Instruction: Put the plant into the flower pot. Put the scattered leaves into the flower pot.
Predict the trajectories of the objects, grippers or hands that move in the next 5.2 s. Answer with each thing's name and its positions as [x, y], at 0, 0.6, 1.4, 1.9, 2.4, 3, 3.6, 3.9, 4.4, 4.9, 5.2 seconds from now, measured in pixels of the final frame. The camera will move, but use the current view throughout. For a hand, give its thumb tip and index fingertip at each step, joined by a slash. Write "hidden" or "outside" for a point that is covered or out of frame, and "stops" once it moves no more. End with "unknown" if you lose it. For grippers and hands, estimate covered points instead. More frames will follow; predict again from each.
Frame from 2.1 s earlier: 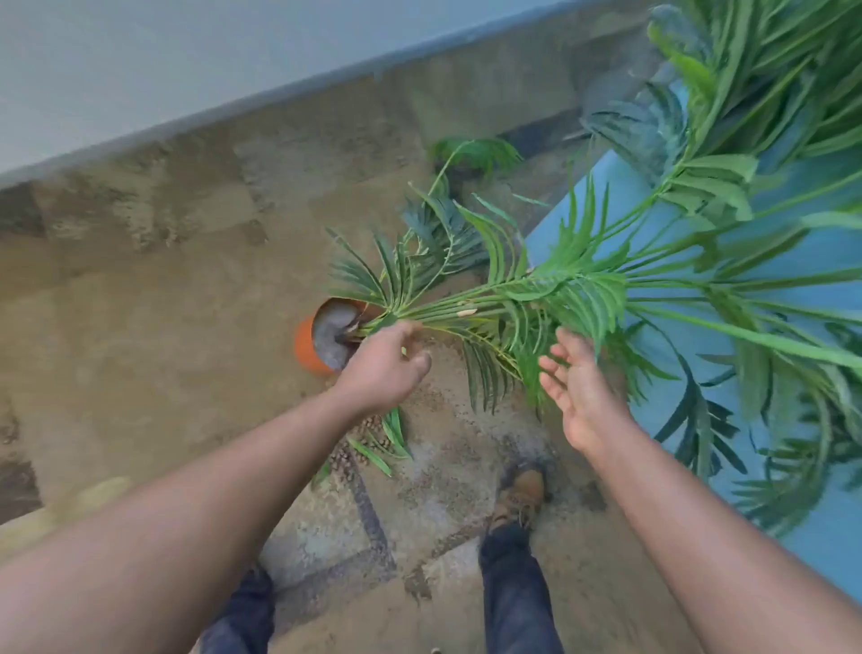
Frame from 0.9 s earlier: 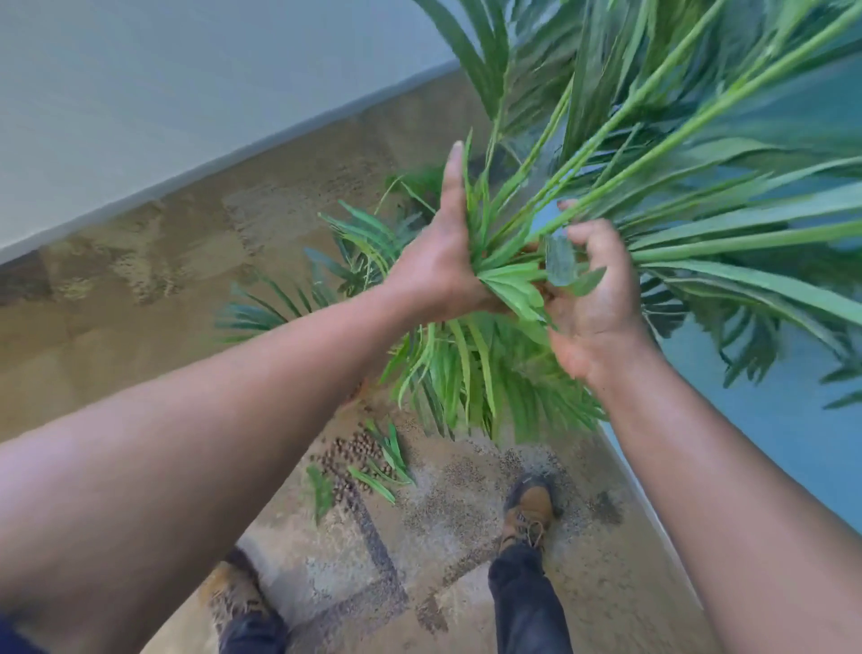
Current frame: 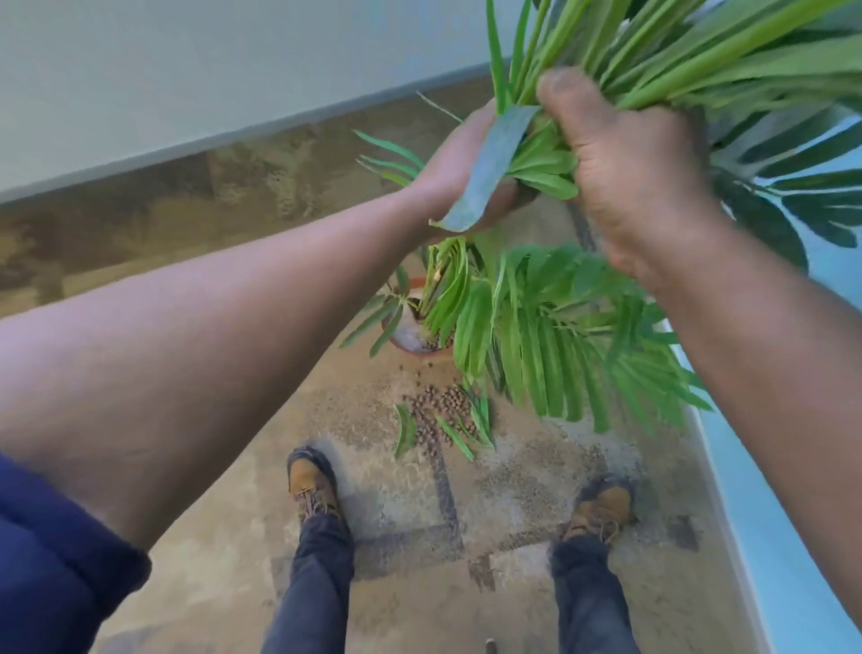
green leaf: [403, 429] [403, 429] [403, 429] [403, 429] [403, 429] [403, 429] [403, 429] [403, 429] [401, 418] [440, 364] [434, 331]
green leaf: [485, 411] [485, 411] [485, 411] [485, 411] [485, 411] [485, 411] [485, 411] [485, 411] [488, 397] [475, 352] [471, 328]

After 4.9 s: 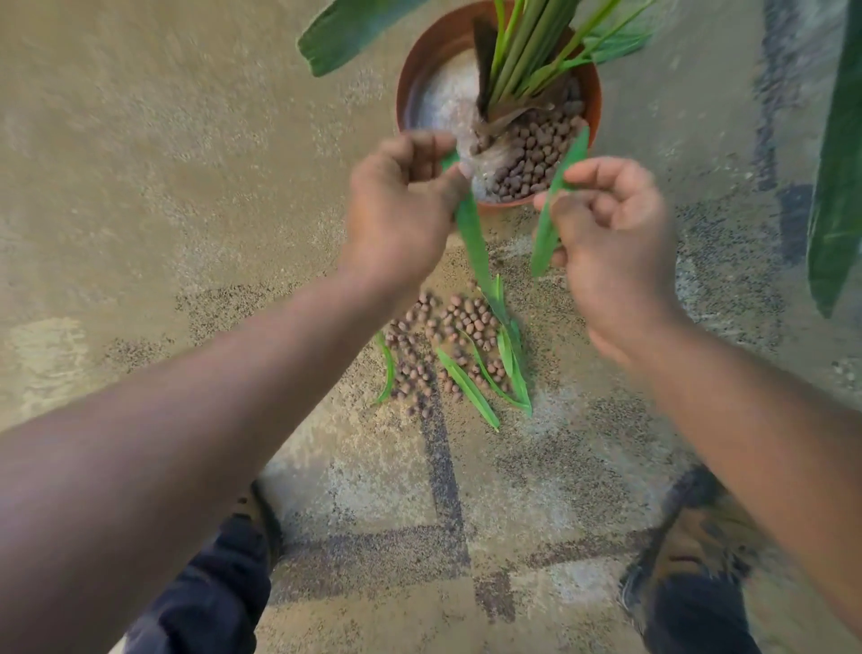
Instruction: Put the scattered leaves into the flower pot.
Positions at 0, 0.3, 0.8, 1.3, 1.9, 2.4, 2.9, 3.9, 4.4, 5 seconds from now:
green leaf: [469, 222] [452, 145] [464, 132] [484, 152] stops
green leaf: [558, 202] [539, 154] [533, 142] [516, 181] [541, 174] stops
dark green leaf sprig: hidden hidden hidden hidden hidden hidden hidden [475, 151] [449, 99] [451, 123]
left hand: [457, 178]/[450, 154] [433, 142]/[434, 86] [477, 184]/[458, 142] [493, 195]/[462, 141] [551, 168]/[456, 36] [546, 169]/[462, 49] [546, 169]/[463, 50] [459, 141]/[434, 117] [432, 125]/[453, 108] [424, 195]/[435, 162]
right hand: [555, 200]/[565, 174] [537, 151]/[566, 108] [516, 162]/[526, 135] [589, 157]/[564, 155] [607, 109]/[603, 77] unknown

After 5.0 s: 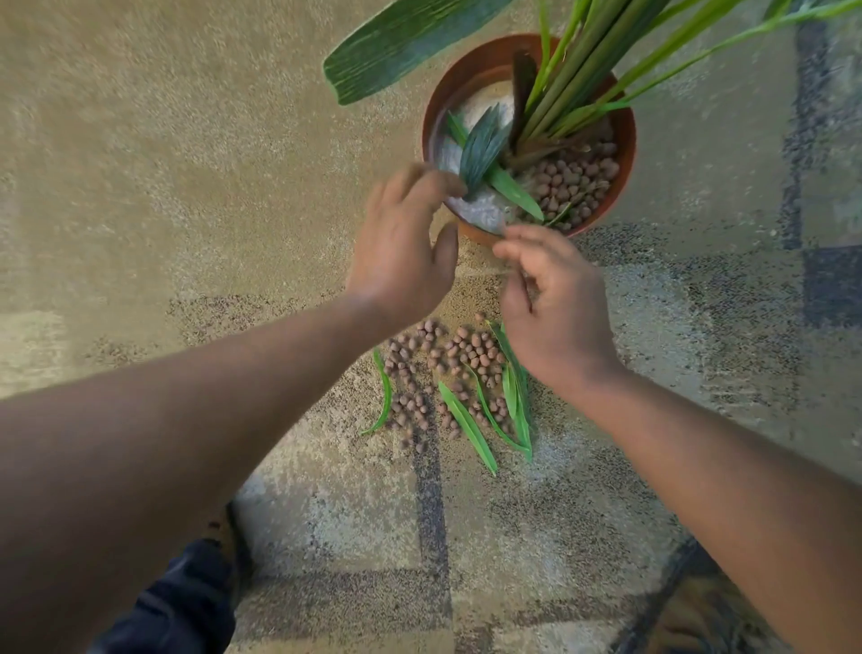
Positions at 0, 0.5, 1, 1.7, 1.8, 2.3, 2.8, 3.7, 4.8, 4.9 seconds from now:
curved green leaf: [385, 392] [385, 392] [368, 380] [489, 191] [499, 189] [489, 184] stops
long green leaf: [513, 367] [513, 367] [509, 383] [536, 195] [520, 156] [493, 193] [493, 193] [493, 193] hidden hidden
light green leaf: [467, 426] [467, 426] [467, 426] [467, 426] [467, 426] [467, 426] [469, 430] [466, 411] [537, 183] [536, 189]
narrow green leaf: hidden hidden hidden [536, 422] [536, 422] [536, 422] [548, 384] [549, 375] [626, 192] [611, 188]
straight green leaf: [510, 388] [510, 388] [510, 388] [510, 388] [510, 388] [510, 388] [510, 388] [510, 361] [550, 205] [542, 206]
left hand: [443, 224]/[458, 192] [397, 370]/[368, 326] [365, 398]/[371, 394] [482, 191]/[473, 175] [480, 161]/[470, 145] [428, 316]/[438, 307] [448, 407]/[448, 393] [444, 388]/[444, 378] [457, 188]/[487, 152] [445, 161]/[479, 112]
right hand: [515, 275]/[497, 250] [493, 410]/[517, 371] [507, 394]/[509, 384] [556, 239]/[549, 215] [542, 193]/[530, 189] [545, 359]/[550, 335] [539, 400]/[542, 403] [520, 394]/[524, 385] [625, 195]/[627, 191] [610, 199]/[614, 198]

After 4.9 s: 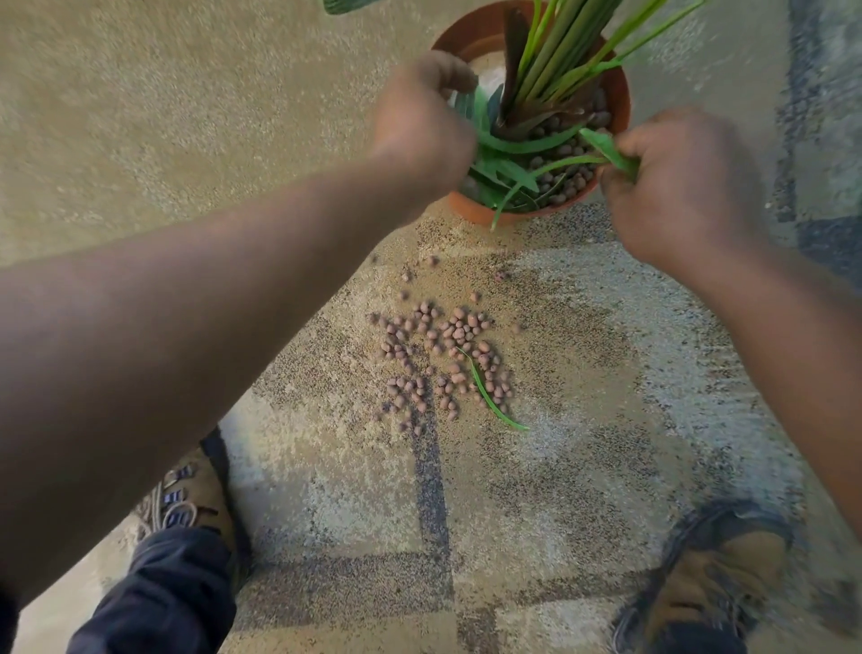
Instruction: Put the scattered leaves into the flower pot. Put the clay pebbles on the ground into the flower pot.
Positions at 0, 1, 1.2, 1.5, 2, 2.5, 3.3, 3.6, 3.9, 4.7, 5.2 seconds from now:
narrow green leaf: [606, 148] [535, 167] [534, 180] [535, 189] stops
straight green leaf: [536, 173] hidden hidden hidden [485, 182] stops
thin curved green leaf: [489, 399] [489, 399] [489, 399] [489, 399] [483, 393] [476, 302] [492, 156] [499, 166] stops
left hand: [437, 131]/[470, 79] [501, 189]/[483, 169] [497, 207]/[491, 183] [477, 218]/[479, 158] [396, 373]/[424, 318] [392, 349]/[416, 299] [448, 221]/[454, 155] [385, 296]/[382, 223] [373, 344]/[375, 309] [375, 359]/[386, 357] [396, 334]/[404, 332]
right hand: [605, 165]/[609, 165] [552, 172]/[563, 131] [565, 184]/[555, 164] [559, 232]/[548, 211] [488, 421]/[492, 400] [494, 341]/[490, 341] [534, 163]/[527, 132] [504, 322]/[493, 307] [485, 393]/[494, 359] [497, 397]/[494, 391] [508, 381]/[504, 377]

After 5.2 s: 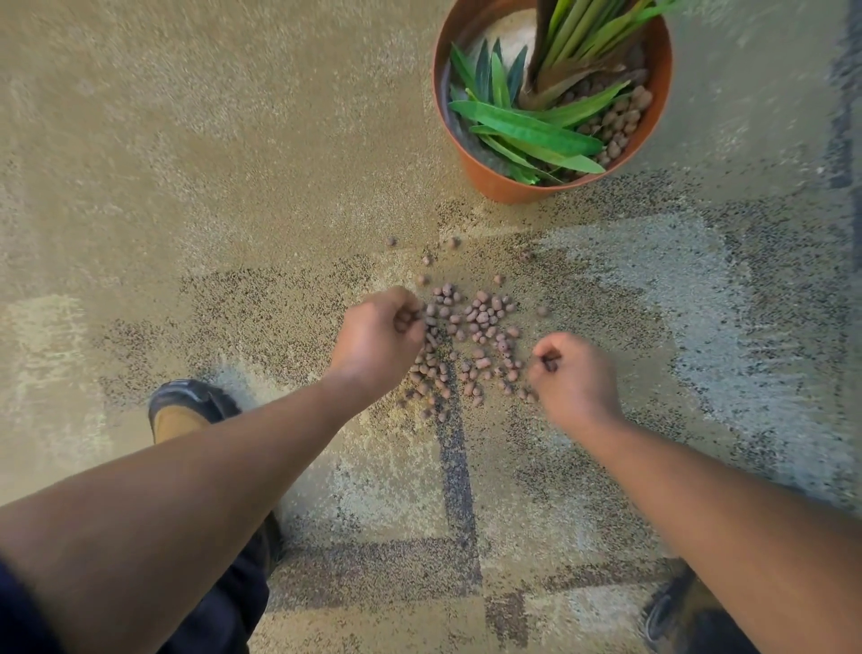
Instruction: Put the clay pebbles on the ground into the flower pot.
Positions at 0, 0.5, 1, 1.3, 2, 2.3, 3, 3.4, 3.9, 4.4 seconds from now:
left hand: [419, 320]/[427, 318] [502, 141]/[506, 111] [422, 332]/[439, 306] [411, 372]/[432, 337] [415, 353]/[430, 359] [416, 357]/[437, 347] [434, 340]/[441, 341] [513, 132]/[515, 124] [412, 243]/[416, 218] [386, 264]/[392, 246]
right hand: [535, 366]/[531, 362] [580, 146]/[589, 120] [528, 339]/[522, 327] [496, 394]/[511, 362] [509, 386]/[504, 375] [519, 374]/[511, 355] [530, 331]/[531, 307] [559, 153]/[573, 132] [551, 270]/[541, 255] [532, 282]/[561, 253]

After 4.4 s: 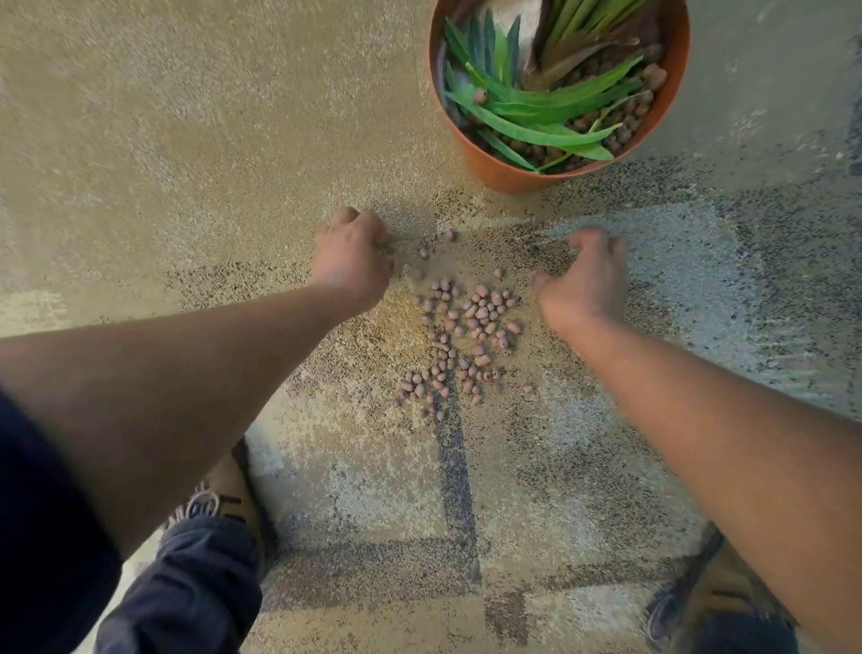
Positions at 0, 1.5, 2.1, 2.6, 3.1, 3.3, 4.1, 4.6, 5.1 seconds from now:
left hand: [381, 257]/[387, 237] [447, 242]/[470, 227] [441, 265]/[441, 265] [428, 263]/[435, 262] [513, 89]/[514, 66] [470, 145]/[480, 137] [425, 313]/[439, 307] [421, 316]/[436, 312] [504, 99]/[507, 76]
right hand: [534, 275]/[565, 244] [521, 291]/[513, 263] [507, 289]/[494, 280] [517, 270]/[510, 272] [540, 127]/[538, 108] [555, 166]/[540, 151] [504, 340]/[510, 334] [510, 340]/[516, 332] [533, 124]/[555, 107]

